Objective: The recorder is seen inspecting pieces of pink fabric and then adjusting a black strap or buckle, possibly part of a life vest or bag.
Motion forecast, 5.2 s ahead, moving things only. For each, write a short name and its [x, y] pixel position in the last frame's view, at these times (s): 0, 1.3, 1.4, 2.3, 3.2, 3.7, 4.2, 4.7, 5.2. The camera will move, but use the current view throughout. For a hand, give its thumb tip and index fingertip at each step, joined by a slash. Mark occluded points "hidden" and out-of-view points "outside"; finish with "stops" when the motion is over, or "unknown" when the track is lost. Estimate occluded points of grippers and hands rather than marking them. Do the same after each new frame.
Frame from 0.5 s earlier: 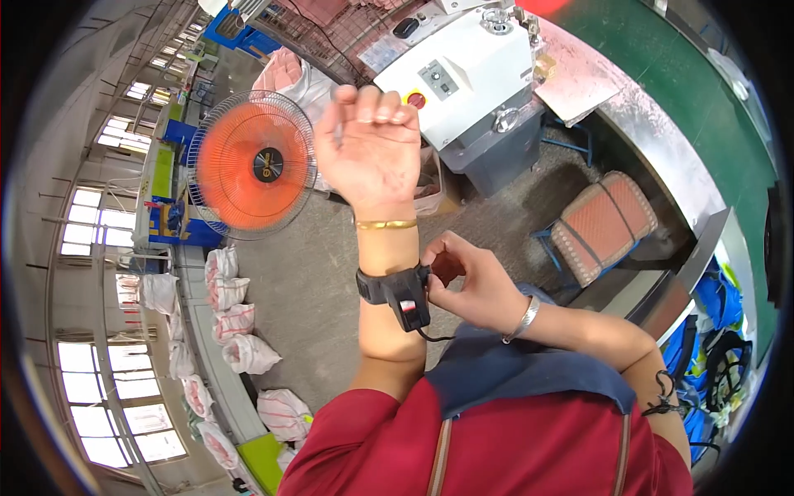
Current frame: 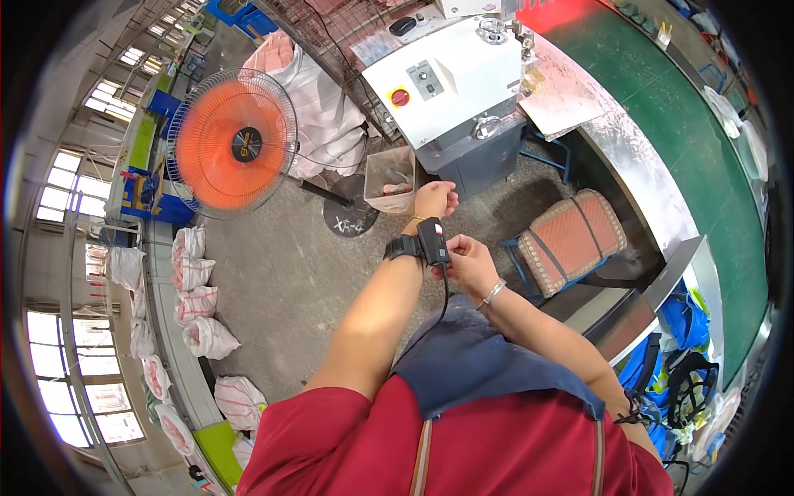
black strap-mounted device with cable: [429, 243] [431, 257] [434, 258] [447, 227] [443, 244] [463, 223] [452, 192] [440, 193] [480, 218]
left hand: [446, 181]/[451, 183] [442, 191]/[440, 195] [439, 189]/[437, 193] [443, 179]/[448, 176] [466, 158]/[477, 157] [456, 189]/[462, 188] [453, 155]/[458, 150] [460, 162]/[466, 147] [468, 177]/[473, 170]
right hand: [439, 249]/[443, 250] [446, 240]/[435, 245] [434, 246]/[427, 251] [456, 207]/[454, 218] [462, 229]/[447, 235] [483, 200]/[459, 216] [474, 212]/[466, 212] [467, 213]/[472, 207] [470, 216]/[473, 211]

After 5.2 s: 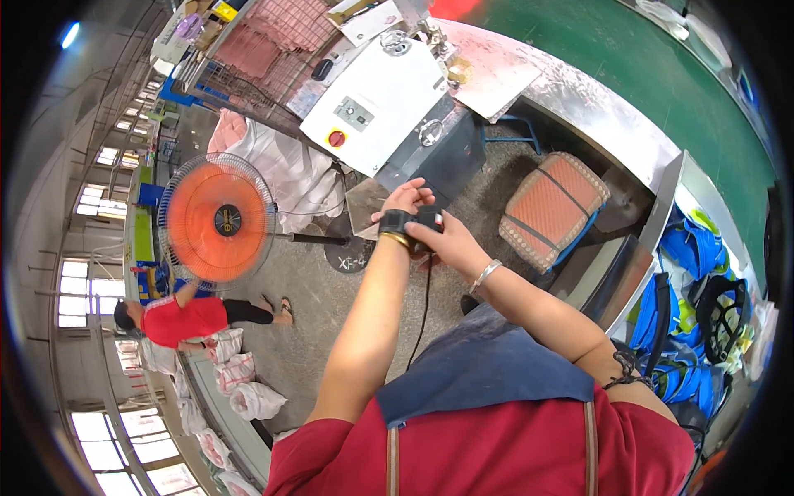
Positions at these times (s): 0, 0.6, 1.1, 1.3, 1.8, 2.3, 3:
black strap-mounted device with cable: [422, 227] [436, 233] [391, 224] [390, 223] [416, 215] [417, 244] [451, 225]
left hand: [414, 190]/[418, 181] [422, 200]/[433, 197] [402, 193]/[417, 180] [402, 192]/[419, 180] [415, 187]/[424, 178] [424, 202]/[435, 190] [425, 224]/[468, 232]
right hand: [408, 229]/[417, 222] [429, 226]/[427, 227] [413, 242]/[410, 230] [415, 238]/[417, 228] [437, 210]/[439, 209] [437, 237]/[439, 230] [482, 234]/[483, 224]

